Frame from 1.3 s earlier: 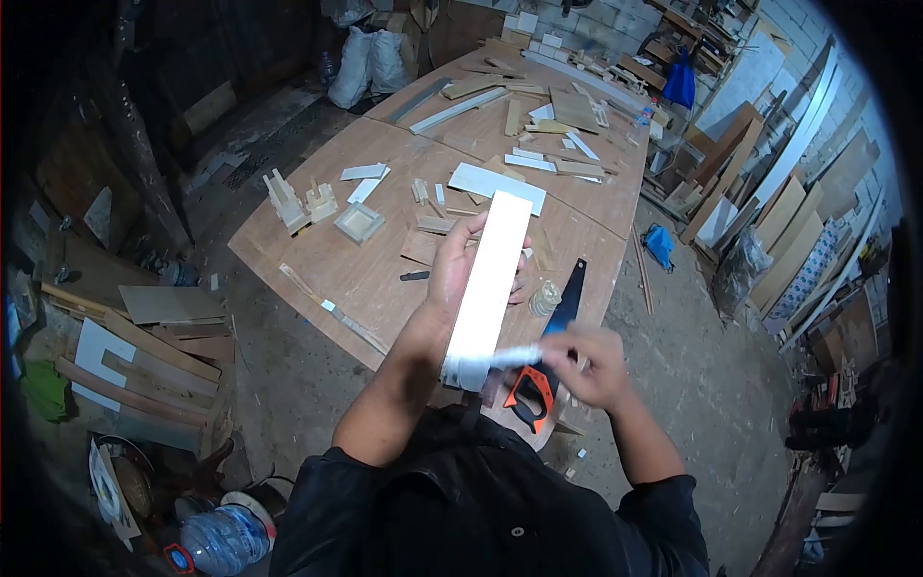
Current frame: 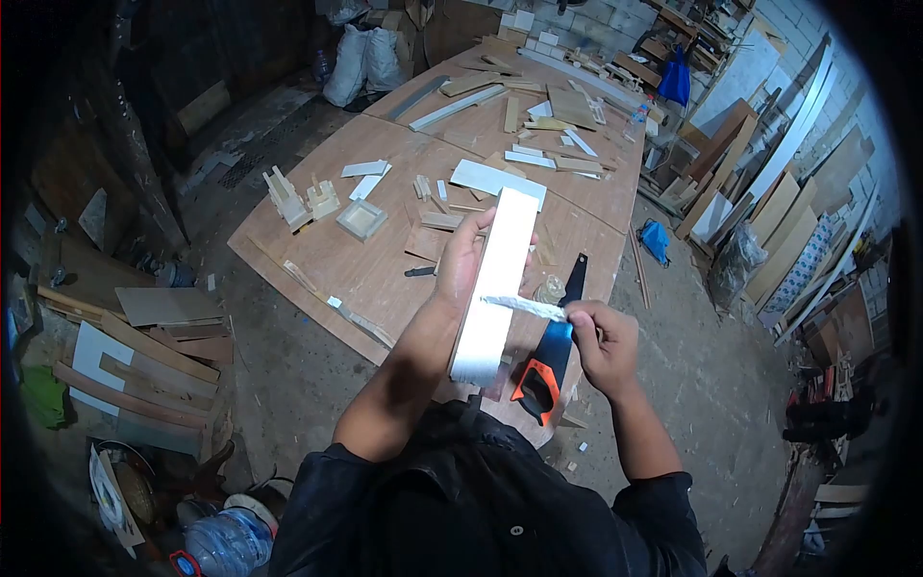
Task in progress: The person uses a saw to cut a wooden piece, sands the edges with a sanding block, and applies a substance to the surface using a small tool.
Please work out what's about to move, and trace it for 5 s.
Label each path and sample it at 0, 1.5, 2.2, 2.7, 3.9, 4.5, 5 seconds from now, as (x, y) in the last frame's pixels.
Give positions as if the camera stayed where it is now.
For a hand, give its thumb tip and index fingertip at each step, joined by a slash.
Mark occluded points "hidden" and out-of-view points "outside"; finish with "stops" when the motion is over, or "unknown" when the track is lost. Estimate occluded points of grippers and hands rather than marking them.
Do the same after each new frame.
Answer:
long white-coated wooden block: (498, 284) (482, 265) (491, 270) (483, 278) (475, 281) (468, 261) (469, 262)
thin white-coated spreader tool: (537, 307) (526, 268) (542, 265) (539, 268) (512, 294) (484, 303) (495, 283)
left hand: (488, 207)/(533, 237) (498, 200)/(532, 221) (505, 201)/(540, 234) (503, 207)/(541, 246) (493, 199)/(530, 235) (495, 187)/(530, 219) (497, 192)/(529, 222)
right hand: (570, 317)/(566, 316) (552, 283)/(553, 281) (556, 295)/(566, 285) (560, 296)/(568, 287) (535, 319)/(545, 320) (499, 327)/(507, 323) (512, 294)/(522, 291)

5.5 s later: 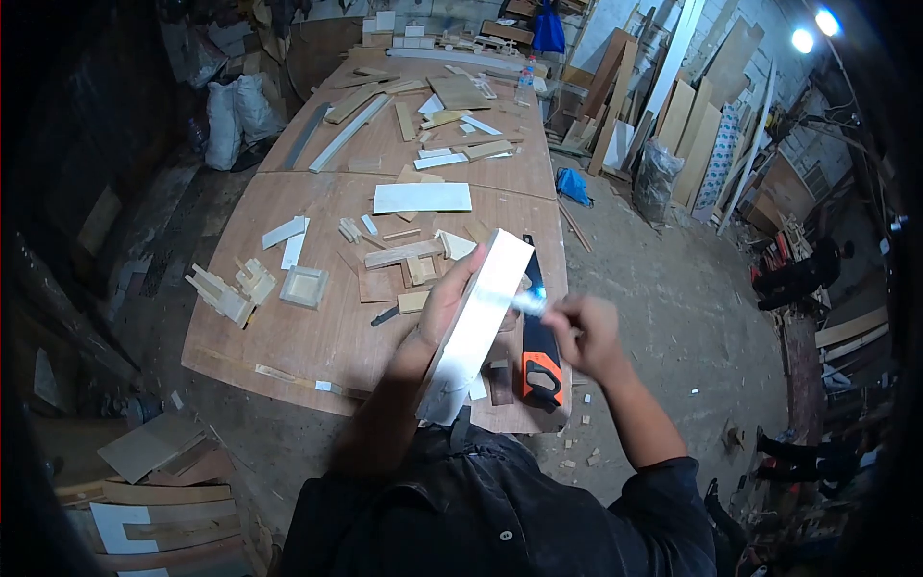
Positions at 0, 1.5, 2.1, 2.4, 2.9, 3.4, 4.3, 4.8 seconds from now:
long white-coated wooden block: (477, 327) (474, 339) (504, 344) (518, 348) (517, 347) (515, 345) (503, 341) (502, 345)
thin white-coated spreader tool: (524, 303) (546, 262) (568, 297) (571, 298) (571, 314) (573, 288) (538, 335) (565, 282)
left hand: (473, 246)/(523, 279) (460, 258)/(505, 267) (498, 264)/(545, 287) (511, 271)/(564, 295) (505, 270)/(560, 288) (500, 265)/(556, 288) (495, 265)/(545, 282) (492, 266)/(545, 284)
right hand: (534, 332)/(544, 326) (567, 287)/(578, 279) (594, 319)/(599, 309) (601, 319)/(598, 311) (606, 327)/(604, 319) (604, 306)/(604, 300) (577, 340)/(577, 334) (596, 300)/(596, 294)

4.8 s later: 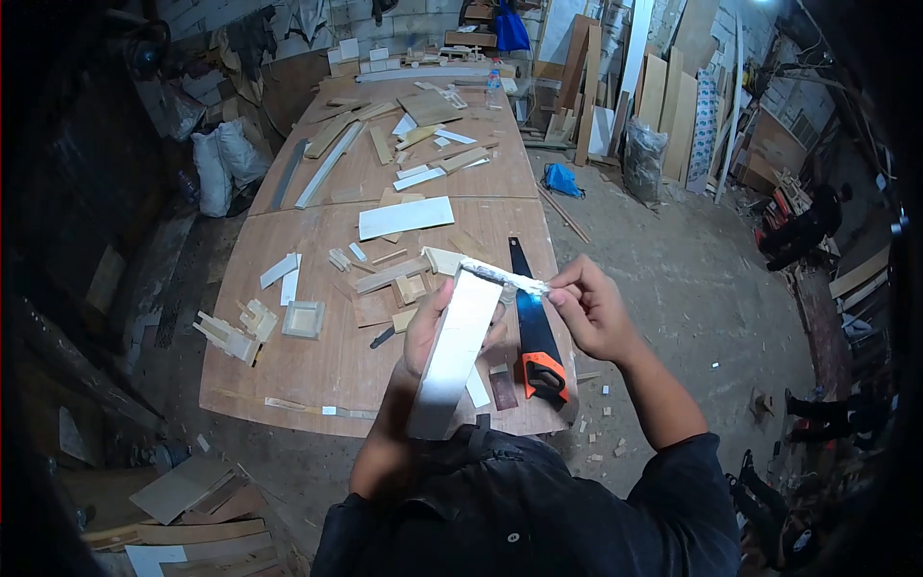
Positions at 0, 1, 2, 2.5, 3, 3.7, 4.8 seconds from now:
long white-coated wooden block: (456, 352) (450, 334) (433, 327) (435, 322) (434, 325) (434, 321) (442, 323)
thin white-coated spreader tool: (515, 281) (485, 317) (481, 362) (483, 349) (485, 371) (495, 359) (510, 373)
left hand: (436, 278)/(490, 287) (424, 256)/(478, 279) (404, 253)/(452, 269) (405, 245)/(465, 269) (397, 251)/(456, 268) (377, 254)/(435, 255) (355, 285)/(422, 266)
right hand: (549, 295)/(550, 288) (518, 334)/(520, 328) (516, 361)/(516, 357) (512, 360)/(519, 348) (522, 380)/(526, 364) (520, 373)/(529, 362) (545, 379)/(548, 367)

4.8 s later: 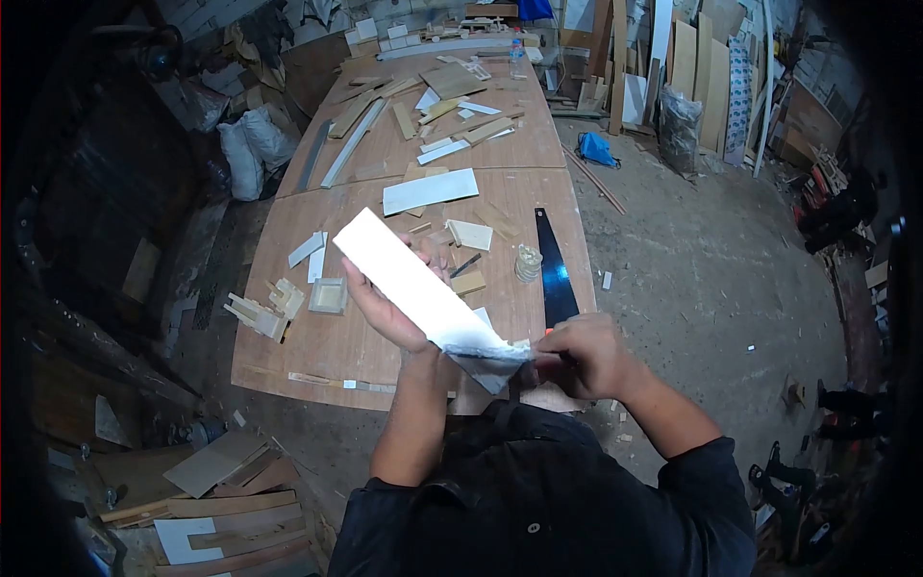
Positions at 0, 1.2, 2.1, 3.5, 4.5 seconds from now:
long white-coated wooden block: (427, 300) (490, 282) (493, 281) (464, 269) (476, 292)
thin white-coated spreader tool: (500, 353) (526, 282) (535, 310) (518, 294) (528, 225)
left hand: (339, 265)/(405, 243) (454, 203)/(506, 210) (466, 204)/(513, 215) (420, 203)/(480, 213) (438, 225)/(492, 230)
right hand: (538, 362)/(542, 348) (559, 272)/(558, 267) (570, 302)/(568, 294) (549, 293)/(546, 283) (559, 241)/(564, 235)

